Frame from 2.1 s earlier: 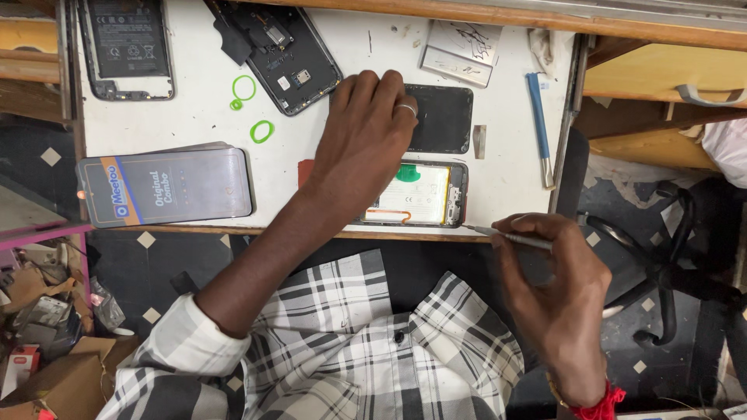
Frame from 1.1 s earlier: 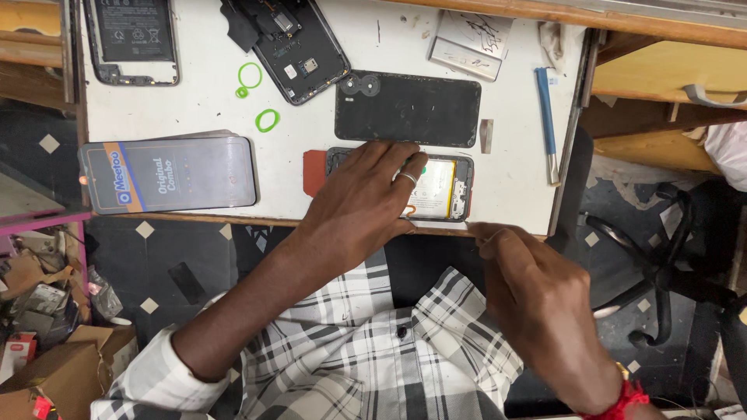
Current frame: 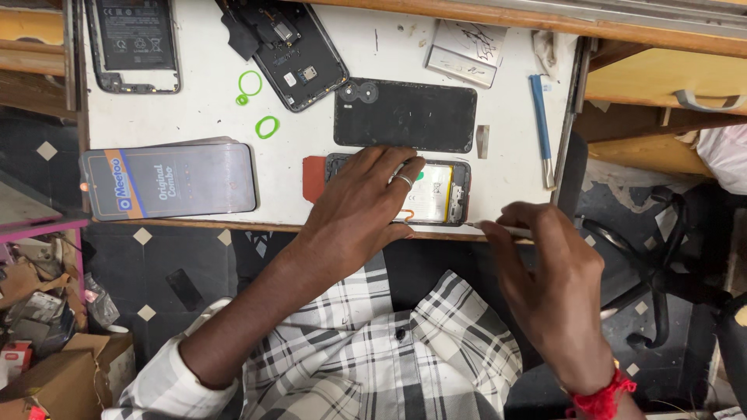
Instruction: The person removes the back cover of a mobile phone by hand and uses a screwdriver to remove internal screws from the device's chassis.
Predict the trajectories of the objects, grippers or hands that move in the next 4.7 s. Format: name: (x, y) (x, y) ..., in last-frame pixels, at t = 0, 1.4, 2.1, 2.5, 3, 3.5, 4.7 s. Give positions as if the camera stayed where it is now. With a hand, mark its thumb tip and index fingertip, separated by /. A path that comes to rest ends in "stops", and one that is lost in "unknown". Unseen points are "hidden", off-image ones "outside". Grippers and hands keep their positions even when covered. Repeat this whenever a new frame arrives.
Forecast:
silver precision screwdriver: (522, 233) (524, 238) (538, 233) (539, 233) (537, 235) (534, 236) (532, 240)
left hand: (408, 238)/(414, 163) (407, 235)/(416, 161) (408, 236)/(420, 160) (433, 231)/(428, 178) (434, 232)/(429, 179) (435, 231)/(430, 180) (416, 117)/(413, 114)
right hand: (491, 230)/(509, 216) (495, 232)/(517, 217) (520, 226)/(546, 209) (520, 224)/(550, 209) (510, 225)/(529, 212) (510, 237)/(527, 218) (501, 234)/(525, 222)

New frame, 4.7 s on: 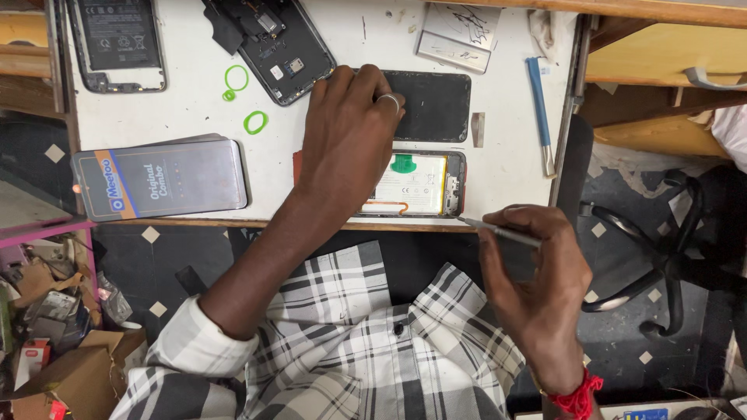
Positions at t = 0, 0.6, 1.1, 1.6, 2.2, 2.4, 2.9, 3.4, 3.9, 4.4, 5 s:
silver precision screwdriver: (518, 237) (511, 234) (504, 231) (507, 223) (502, 229) (505, 230) (508, 225) (514, 229) (532, 231) (543, 230) (544, 213)
left hand: (399, 111)/(396, 107) (397, 120)/(393, 120) (402, 228)/(401, 154) (400, 228)/(398, 155) (401, 228)/(398, 152) (401, 227)/(399, 152) (403, 228)/(399, 153) (402, 228)/(400, 155) (436, 232)/(430, 195) (406, 134)/(400, 133) (387, 220)/(373, 160)
right hand: (487, 231)/(511, 218) (469, 226)/(495, 222) (469, 241)/(488, 229) (475, 228)/(495, 211) (473, 237)/(479, 222) (477, 236)/(476, 225) (479, 234)/(497, 213) (482, 230)/(497, 212) (512, 232)/(542, 212) (528, 230)/(561, 217) (528, 205)/(552, 197)

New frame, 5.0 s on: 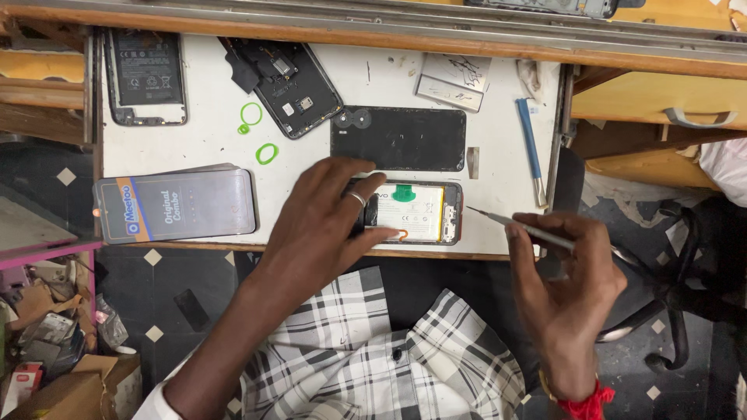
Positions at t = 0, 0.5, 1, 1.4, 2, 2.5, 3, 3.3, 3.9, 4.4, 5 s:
opened phone chassis with white battery: (393, 212) (390, 207) (390, 206) (392, 207) (390, 208) (389, 208) (388, 208) (388, 206) (389, 210) (390, 212) (406, 200)
silver precision screwdriver: (533, 231) (522, 202) (517, 195) (515, 195) (500, 162) (504, 166) (533, 187) (515, 235) (478, 212) (465, 237) (473, 271)
left hand: (388, 237)/(376, 181) (382, 254)/(383, 173) (380, 251)/(381, 173) (377, 250)/(382, 174) (377, 253)/(379, 175) (379, 255)/(377, 173) (377, 255)/(379, 173) (419, 263)/(409, 219) (318, 223)/(315, 223) (313, 226)/(322, 217) (386, 201)/(350, 144)
right hand: (518, 223)/(540, 216) (493, 193)/(519, 182) (489, 183)/(513, 180) (488, 178)/(515, 197) (469, 165)/(494, 157) (475, 172)/(499, 157) (529, 174)/(550, 174) (510, 220)/(522, 220) (429, 243)/(451, 170) (436, 265)/(447, 182) (411, 282)/(461, 226)

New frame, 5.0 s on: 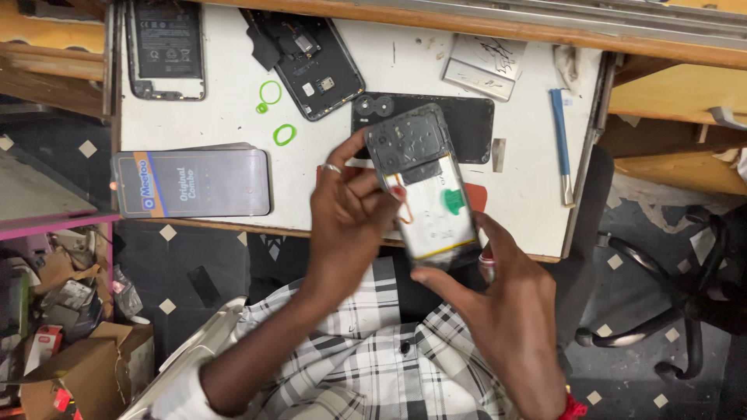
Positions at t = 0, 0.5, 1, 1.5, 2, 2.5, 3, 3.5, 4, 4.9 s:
opened phone chassis with white battery: (424, 189) (410, 196) (406, 189) stops
silver precision screwdriver: (488, 266) (527, 252) (538, 244) (527, 249) (523, 233) (525, 226) (525, 231) (531, 228) (530, 232) (542, 239)
left hand: (402, 188)/(368, 127) (416, 187)/(464, 151) (401, 184)/(436, 148) (409, 189)/(433, 153) (434, 188)/(432, 159) (432, 189)/(433, 158) (435, 191)/(431, 162) (434, 191)/(434, 162) (435, 193)/(434, 165) (448, 229)/(445, 202)
right hand: (423, 273)/(479, 219) (575, 218)/(560, 213) (525, 236)/(544, 232) (507, 232)/(526, 239) (500, 230)/(524, 235) (507, 232)/(517, 218) (509, 244)/(512, 215) (508, 231)/(523, 208) (505, 236)/(520, 217) (527, 242)/(543, 224)

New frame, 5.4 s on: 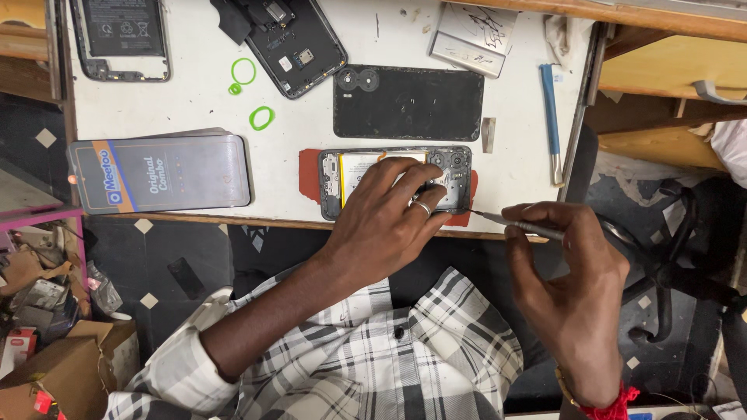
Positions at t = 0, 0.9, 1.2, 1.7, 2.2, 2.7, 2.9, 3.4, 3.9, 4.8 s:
silver precision screwdriver: (533, 228) (530, 226) (532, 224) (532, 226) (536, 220) (542, 213) (534, 203) (523, 194) (522, 184) (518, 187)
left hand: (443, 222)/(434, 194) (446, 222)/(435, 193) (447, 221)/(434, 192) (447, 218)/(435, 192) (446, 217)/(439, 188) (433, 211)/(439, 200) (443, 211)/(433, 201) stops
right hand: (514, 232)/(527, 214) (501, 227)/(504, 211) (508, 218)/(527, 204) (507, 219)/(526, 209) (512, 215)/(541, 205) (522, 196)/(548, 189) (514, 192)/(538, 188) (492, 188)/(515, 188) (498, 192)/(507, 180) (489, 197)/(502, 166)

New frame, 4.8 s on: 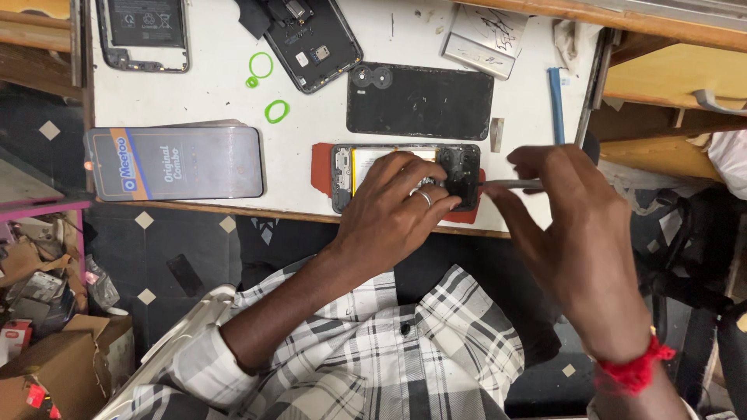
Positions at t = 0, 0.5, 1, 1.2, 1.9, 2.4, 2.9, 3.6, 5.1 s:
silver precision screwdriver: (530, 184) (537, 185) (540, 188) (540, 188) (541, 192) (540, 192) (543, 194) (529, 204) (544, 174)
left hand: (452, 208)/(438, 198) (450, 199)/(441, 193) (449, 199)/(445, 189) (449, 198)/(445, 188) (449, 198)/(444, 189) (449, 197)/(445, 187) (449, 198)/(445, 188) (450, 199)/(446, 185) (450, 200)/(441, 194)
right hand: (502, 193)/(515, 164) (506, 187)/(515, 166) (515, 189)/(532, 166) (514, 189)/(527, 166) (513, 193)/(529, 173) (512, 191)/(528, 172) (518, 192)/(536, 173) (503, 201)/(523, 182) (509, 166)/(532, 152)

